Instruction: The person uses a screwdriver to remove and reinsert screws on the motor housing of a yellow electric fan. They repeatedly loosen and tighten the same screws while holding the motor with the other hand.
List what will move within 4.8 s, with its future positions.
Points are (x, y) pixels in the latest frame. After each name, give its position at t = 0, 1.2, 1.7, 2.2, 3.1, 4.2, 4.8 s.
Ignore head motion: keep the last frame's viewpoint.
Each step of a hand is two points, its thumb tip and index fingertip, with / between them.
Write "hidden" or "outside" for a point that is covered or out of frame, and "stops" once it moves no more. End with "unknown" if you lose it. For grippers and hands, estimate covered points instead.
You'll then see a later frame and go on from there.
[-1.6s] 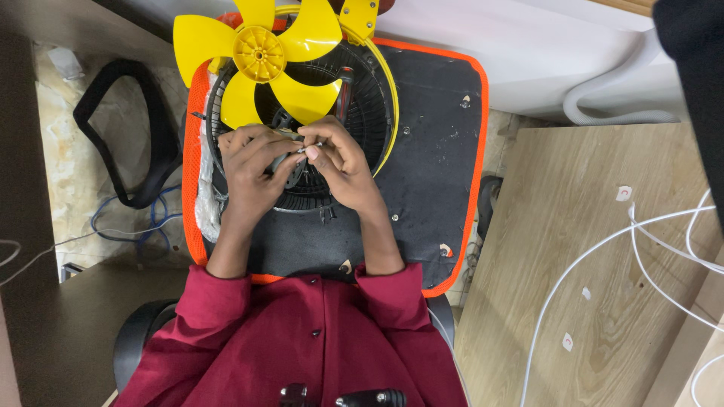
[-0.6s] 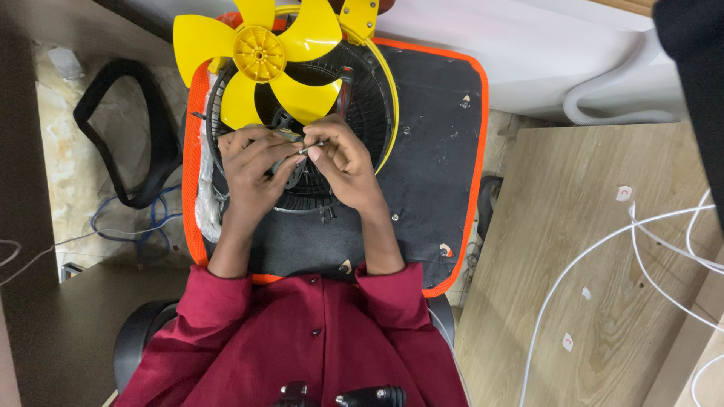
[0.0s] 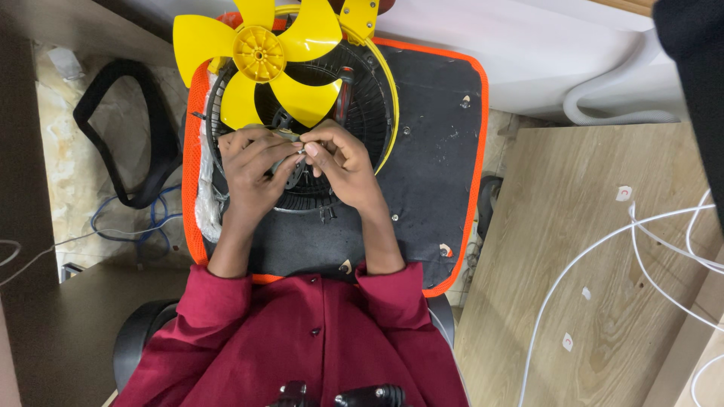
silver fan motor: (285, 161) (271, 162) (271, 162) (271, 162) (270, 161) (270, 158) (288, 150)
long metal screw: (302, 149) (285, 148) (278, 151) (274, 152) (268, 150) hidden hidden
left hand: (304, 156)/(297, 147) (234, 140)/(232, 133) (242, 134)/(242, 125) (246, 132)/(245, 123) (238, 134)/(236, 125) (239, 132)/(241, 125) (259, 138)/(262, 130)
right hand: (307, 148)/(301, 140) (297, 155)/(292, 143) (293, 155)/(289, 149) (285, 158)/(283, 150) (276, 157)/(278, 148) (252, 191)/(279, 139) (277, 191)/(313, 125)

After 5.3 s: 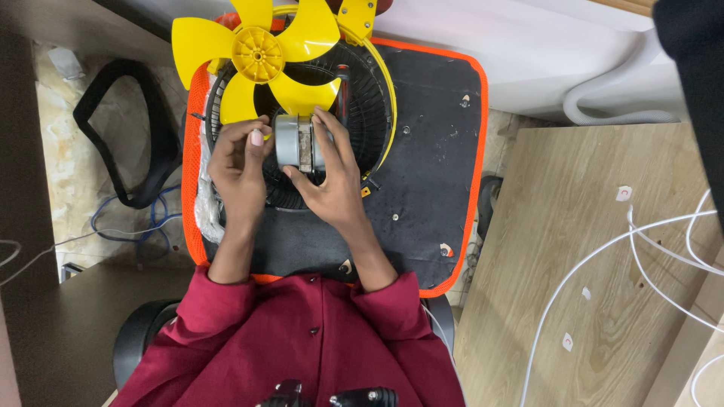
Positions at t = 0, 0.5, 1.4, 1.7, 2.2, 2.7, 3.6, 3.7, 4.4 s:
silver fan motor: (300, 144) (296, 151) (298, 149) (296, 149) (296, 151) (309, 142) (317, 150) (318, 150) (291, 155)
left hand: (258, 134)/(261, 126) (275, 145)/(274, 128) (305, 155)/(286, 125) (307, 159)/(282, 126) (302, 162)/(286, 128) (326, 170)/(314, 125) (317, 163)/(326, 127) (326, 165)/(325, 129) (278, 159)/(286, 133)
right hand: (284, 170)/(315, 114) (283, 179)/(303, 129) (296, 177)/(315, 122) (309, 167)/(307, 130) (307, 175)/(309, 140) (335, 174)/(324, 153) (333, 134)/(324, 119) (331, 132)/(318, 119) (309, 159)/(308, 145)

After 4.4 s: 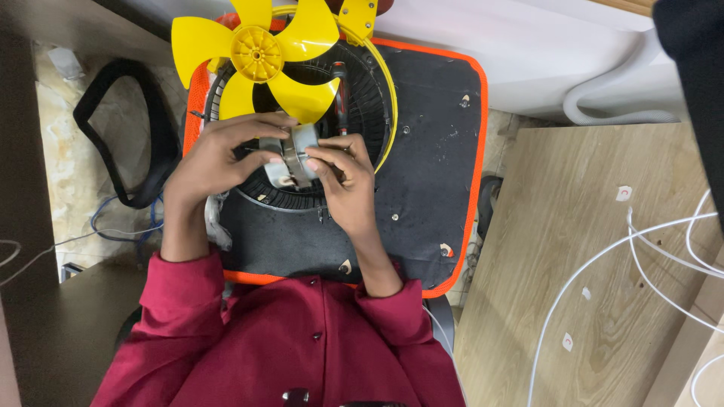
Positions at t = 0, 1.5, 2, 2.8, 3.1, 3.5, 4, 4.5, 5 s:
silver fan motor: (291, 156) (295, 146) (295, 145) (296, 145) (293, 144) (294, 149) (302, 155) (299, 146) (282, 134)
red and black screwdriver: (343, 115) (343, 115) (343, 115) (343, 115) (343, 115) (343, 115) (340, 95) (362, 108) (372, 93)
left hand: (278, 160)/(285, 135) (305, 163)/(285, 136) (302, 165)/(285, 137) (303, 165)/(286, 137) (295, 160)/(283, 131) (277, 147)/(297, 134) (285, 164)/(313, 152) (309, 179)/(279, 125) (295, 161)/(250, 117)
right hand: (308, 160)/(307, 146) (308, 142)/(313, 133) (309, 142)/(311, 132) (310, 142)/(313, 135) (323, 137)/(321, 121) (315, 144)/(313, 134) (328, 126)/(351, 88) (357, 112)/(393, 76) (374, 81)/(452, 46)

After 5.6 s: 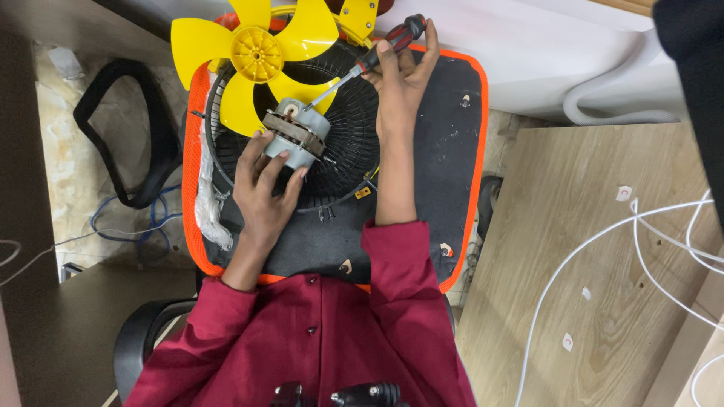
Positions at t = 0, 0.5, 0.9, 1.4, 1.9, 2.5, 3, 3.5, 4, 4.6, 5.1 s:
silver fan motor: (295, 133) (293, 133) (290, 134) (274, 124) (274, 130) (275, 138) (275, 138) (274, 136) (278, 136) (283, 132) (285, 134)
red and black screwdriver: (369, 61) (376, 77) (370, 78) (346, 73) (346, 93) (355, 119) (352, 118) (348, 118) (354, 114) (358, 110) (364, 113)
left hand: (304, 166)/(285, 151) (288, 163)/(286, 146) (285, 162)/(281, 145) (253, 136)/(245, 123) (260, 141)/(240, 131) (258, 146)/(241, 143) (258, 147)/(241, 142) (244, 144)/(242, 136) (251, 140)/(247, 132) (252, 131)/(251, 126) (256, 126)/(255, 121)
right hand: (385, 41)/(431, 14) (387, 56)/(436, 27) (382, 57)/(432, 28) (369, 64)/(417, 36) (368, 87)/(416, 61) (378, 115)/(428, 92) (375, 115)/(425, 94) (377, 126)/(430, 99) (388, 122)/(434, 98) (382, 120)/(435, 99) (395, 112)/(444, 92)

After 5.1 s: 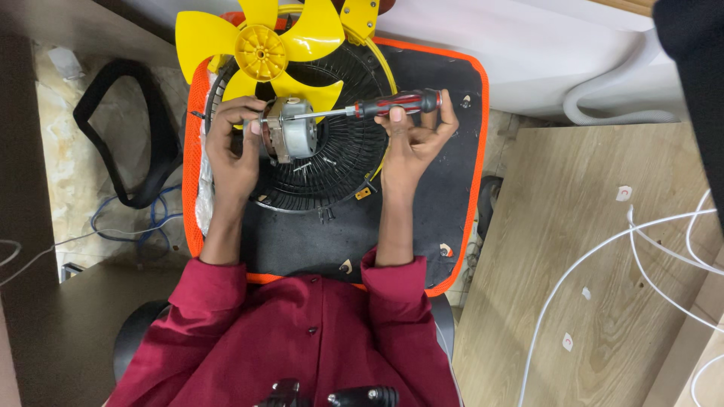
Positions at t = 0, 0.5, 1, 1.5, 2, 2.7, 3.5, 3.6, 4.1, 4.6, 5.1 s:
red and black screwdriver: (365, 109) (362, 107) (364, 107) (366, 111) (363, 109) (373, 119) (321, 142) (323, 140) (351, 144) (345, 145) (381, 116)
left hand: (256, 122)/(256, 117) (254, 123)/(253, 118) (258, 125)/(258, 120) (258, 123)/(257, 120) (255, 122)/(254, 119) (260, 122)/(260, 120) (266, 112)/(266, 112) (272, 110)/(270, 112) (277, 122)/(276, 120) stops
right hand: (397, 108)/(446, 87) (394, 113)/(438, 88) (395, 112)/(440, 85) (388, 111)/(449, 89) (387, 115)/(440, 91) (400, 118)/(454, 104) (295, 139)/(312, 111) (299, 133)/(316, 108) (368, 119)/(374, 86) (342, 137)/(363, 92) (413, 116)/(452, 106)

